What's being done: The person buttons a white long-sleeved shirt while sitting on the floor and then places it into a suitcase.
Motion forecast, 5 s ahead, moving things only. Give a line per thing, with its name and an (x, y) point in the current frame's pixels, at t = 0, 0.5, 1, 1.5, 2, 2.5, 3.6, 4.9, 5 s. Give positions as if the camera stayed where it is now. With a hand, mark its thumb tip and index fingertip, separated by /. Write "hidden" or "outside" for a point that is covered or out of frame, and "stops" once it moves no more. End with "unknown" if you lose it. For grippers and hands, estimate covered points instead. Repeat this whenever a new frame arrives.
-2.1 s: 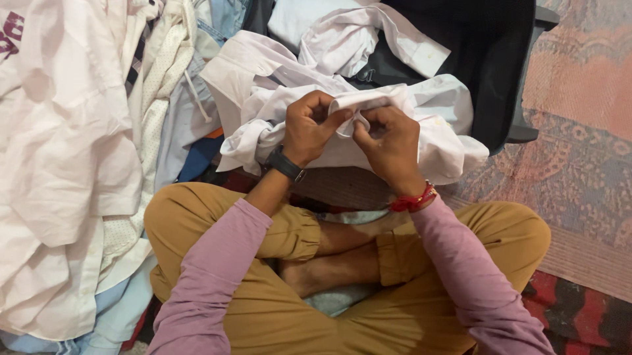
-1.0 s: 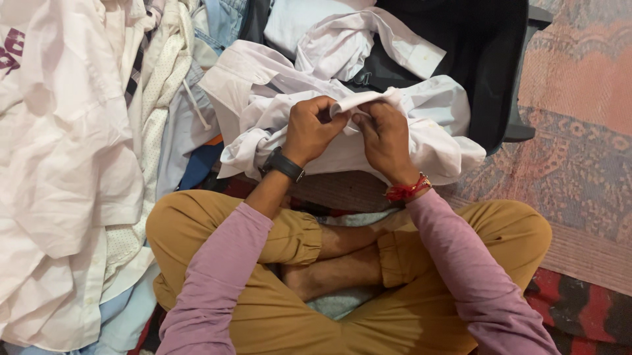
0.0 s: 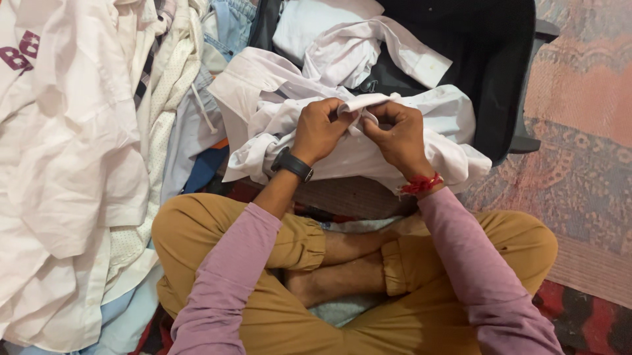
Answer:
left hand: (355, 111)/(351, 116) (356, 111)/(350, 114) (358, 124)/(352, 114) (355, 121)/(353, 114) (354, 116)/(348, 115) (354, 116)/(350, 115) (357, 116)/(345, 120) (315, 84)/(332, 84) (314, 82)/(332, 84)
right hand: (363, 119)/(366, 116) (365, 115)/(364, 114) (364, 121)/(366, 110) (362, 120)/(364, 113) (362, 115)/(365, 112) (359, 121)/(364, 110) (360, 116)/(367, 109) (315, 191)/(316, 188) (326, 183)/(328, 179)

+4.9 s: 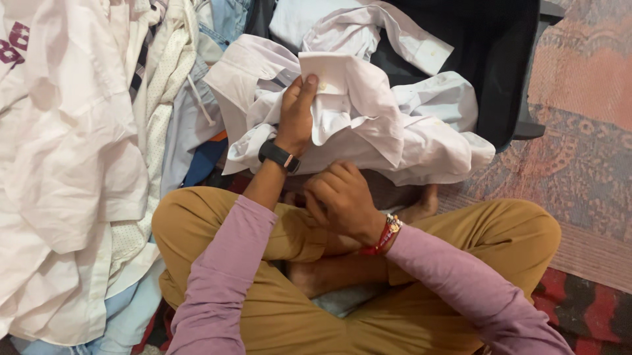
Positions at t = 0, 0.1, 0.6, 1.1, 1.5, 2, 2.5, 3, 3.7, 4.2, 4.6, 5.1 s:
white long-sleeved shirt: (354, 104) (354, 103) (352, 103) (360, 105) (360, 105) (357, 101) (349, 92) (349, 95) (337, 106) (347, 104) stops
left hand: (312, 77)/(329, 77) (310, 75)/(329, 77) (335, 97)/(323, 61) (351, 102)/(342, 95) (360, 125)/(356, 111) (357, 121)/(353, 114) (348, 90)/(348, 82) (346, 96)/(345, 87) (335, 112)/(329, 109) (347, 119)/(343, 117) (344, 119)/(343, 111) (346, 119)/(344, 109)
right hand: (312, 187)/(313, 184) (323, 179)/(324, 174) (363, 131)/(377, 103) (379, 108)/(386, 102) (384, 109)/(383, 107) (365, 113)/(361, 120) (350, 92)/(351, 101) (349, 94)/(349, 100) (338, 111)/(342, 110) (354, 110)/(359, 109) stops

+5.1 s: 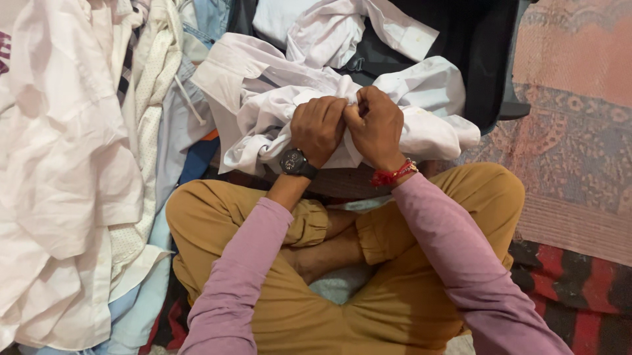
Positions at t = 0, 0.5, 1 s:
right hand: (351, 104)/(359, 102) (351, 108)/(350, 105) (350, 103)/(347, 110)

